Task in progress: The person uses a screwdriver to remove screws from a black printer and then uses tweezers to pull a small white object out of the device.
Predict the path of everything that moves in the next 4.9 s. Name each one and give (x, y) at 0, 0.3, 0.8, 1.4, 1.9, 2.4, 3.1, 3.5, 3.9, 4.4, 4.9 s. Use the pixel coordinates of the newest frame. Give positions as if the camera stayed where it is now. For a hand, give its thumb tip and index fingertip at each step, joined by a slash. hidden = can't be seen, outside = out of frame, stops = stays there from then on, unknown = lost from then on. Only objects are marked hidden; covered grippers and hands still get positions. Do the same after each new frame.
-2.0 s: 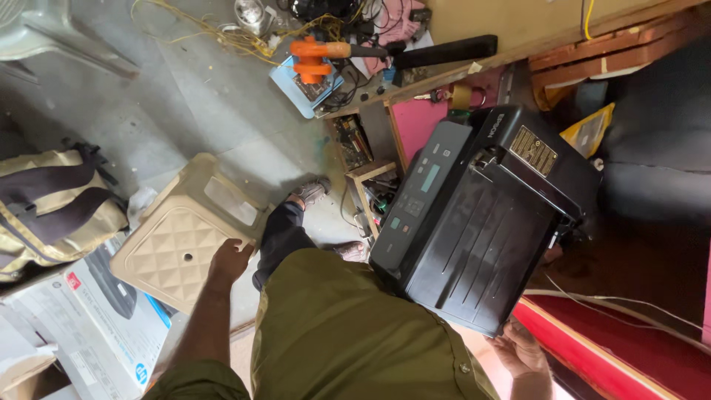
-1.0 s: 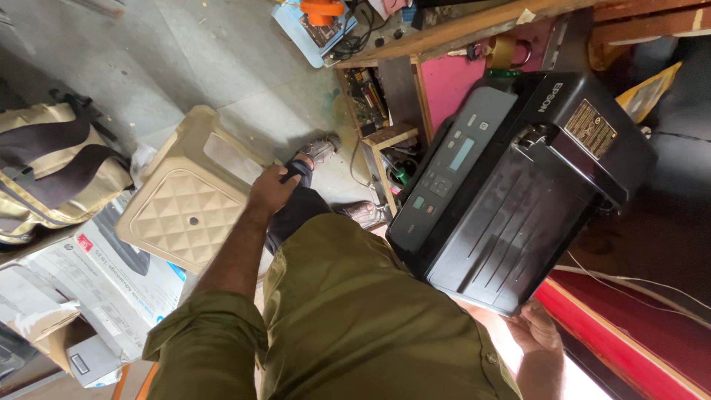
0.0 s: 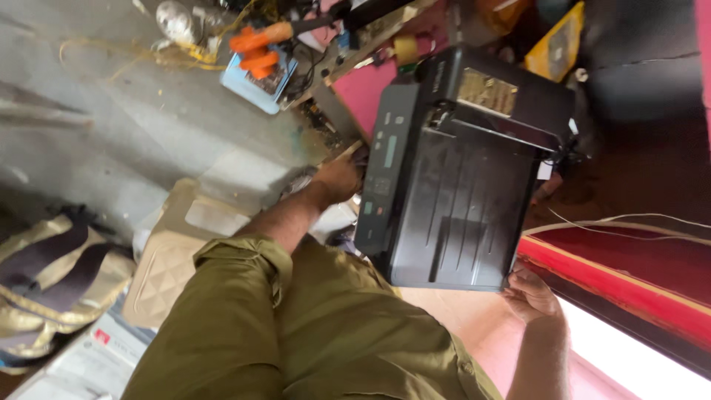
metal tweezers: hidden hidden hidden hidden hidden hidden hidden hidden (354, 154) (348, 150) (340, 144)
black Epson printer: (464, 172) (450, 172) (448, 175) (437, 180) (428, 177) (457, 160) (454, 164) (471, 164) (471, 167) (425, 181) (457, 144)
left hand: (348, 188)/(348, 188) (353, 179)/(351, 181) (364, 181)/(363, 183) (359, 175)/(357, 176) (355, 178)/(353, 179) (348, 174)/(346, 174) (330, 166)/(328, 165) (317, 164)/(328, 157) (360, 183)/(358, 186) (346, 170)/(346, 163) (334, 164)/(340, 152)
right hand: (509, 281)/(502, 260) (500, 258)/(497, 244) (502, 256)/(484, 237) (500, 266)/(486, 251) (490, 270)/(477, 259) (505, 267)/(493, 254) (499, 272)/(489, 254) (507, 274)/(502, 267) (504, 276)/(511, 270) (480, 275)/(475, 265) (494, 266)/(483, 250)

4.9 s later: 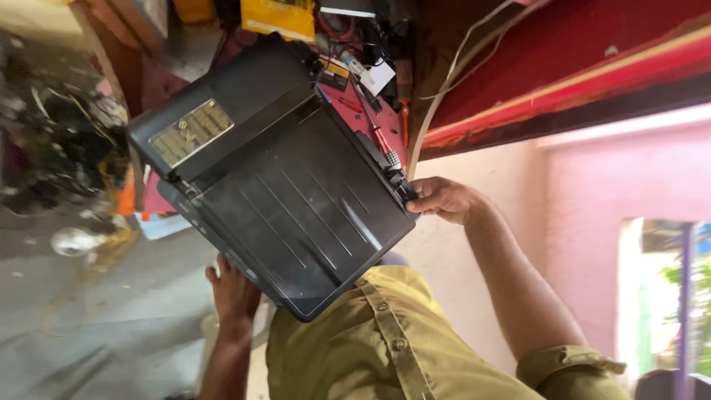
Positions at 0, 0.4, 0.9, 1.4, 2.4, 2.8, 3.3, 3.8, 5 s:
metal tweezers: (209, 285) (169, 319) (413, 211) (424, 201) hidden hidden (430, 205) (429, 205) hidden
black Epson printer: (276, 180) (285, 186) (292, 184) (300, 186) (314, 189) stops
left hand: (251, 271)/(249, 256) (174, 324)/(173, 332) (402, 219)/(404, 211) (418, 207)/(412, 210) (425, 208)/(420, 212) (424, 210)/(420, 214) (423, 206)/(419, 211) stops
right hand: (409, 207)/(397, 200) (403, 193)/(398, 199) (401, 197)/(408, 205) (397, 198)/(402, 206) stops

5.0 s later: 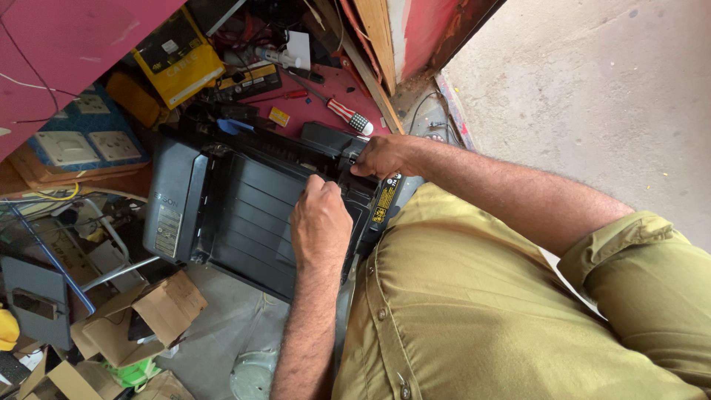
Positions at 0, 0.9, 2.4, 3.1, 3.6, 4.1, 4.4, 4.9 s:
left hand: (332, 191)/(332, 198) (338, 194)/(339, 196) (338, 191)/(337, 195) (335, 191)/(334, 199) (336, 203)/(337, 196) (329, 206)/(329, 203) (331, 204)/(331, 203) (333, 195)/(336, 195)

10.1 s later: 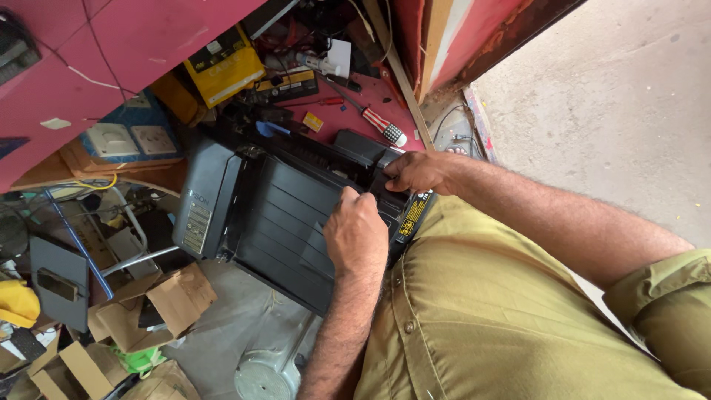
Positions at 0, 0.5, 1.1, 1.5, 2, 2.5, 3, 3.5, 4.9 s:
metal tweezers: hidden hidden hidden hidden hidden hidden (361, 207) (335, 241) (355, 224)
left hand: (365, 204)/(366, 208) (370, 205)/(370, 209) (368, 207)/(369, 212) (367, 203)/(368, 211) (370, 205)/(371, 210) (364, 208)/(365, 213) (355, 214)/(354, 210) (333, 249)/(326, 244) (356, 230)/(346, 227)
right hand: (383, 190)/(383, 192) (385, 192)/(390, 195) (384, 194)/(387, 196) (383, 194)/(388, 194) (381, 189)/(377, 185) (379, 190)/(379, 191) (381, 189)/(395, 189) (383, 190)/(392, 191) (385, 149)/(383, 169)

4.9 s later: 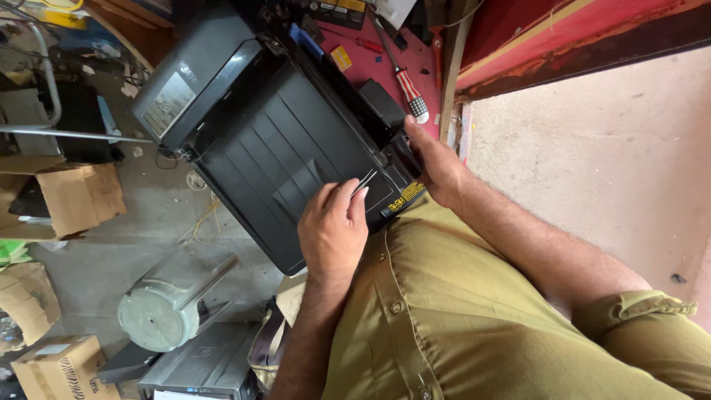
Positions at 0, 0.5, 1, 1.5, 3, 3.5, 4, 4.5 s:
metal tweezers: (364, 181) (385, 160) hidden hidden (345, 165) (400, 165) hidden hidden
black Epson printer: (280, 144) (284, 139) (286, 139) (287, 142) (295, 141) (294, 147) stops
left hand: (363, 188)/(354, 181) (382, 168)/(378, 169) (391, 165)/(386, 171) (391, 167)/(389, 165) (357, 151)/(358, 149) (392, 167)/(391, 159) (391, 161)/(391, 162) (395, 167)/(395, 169)

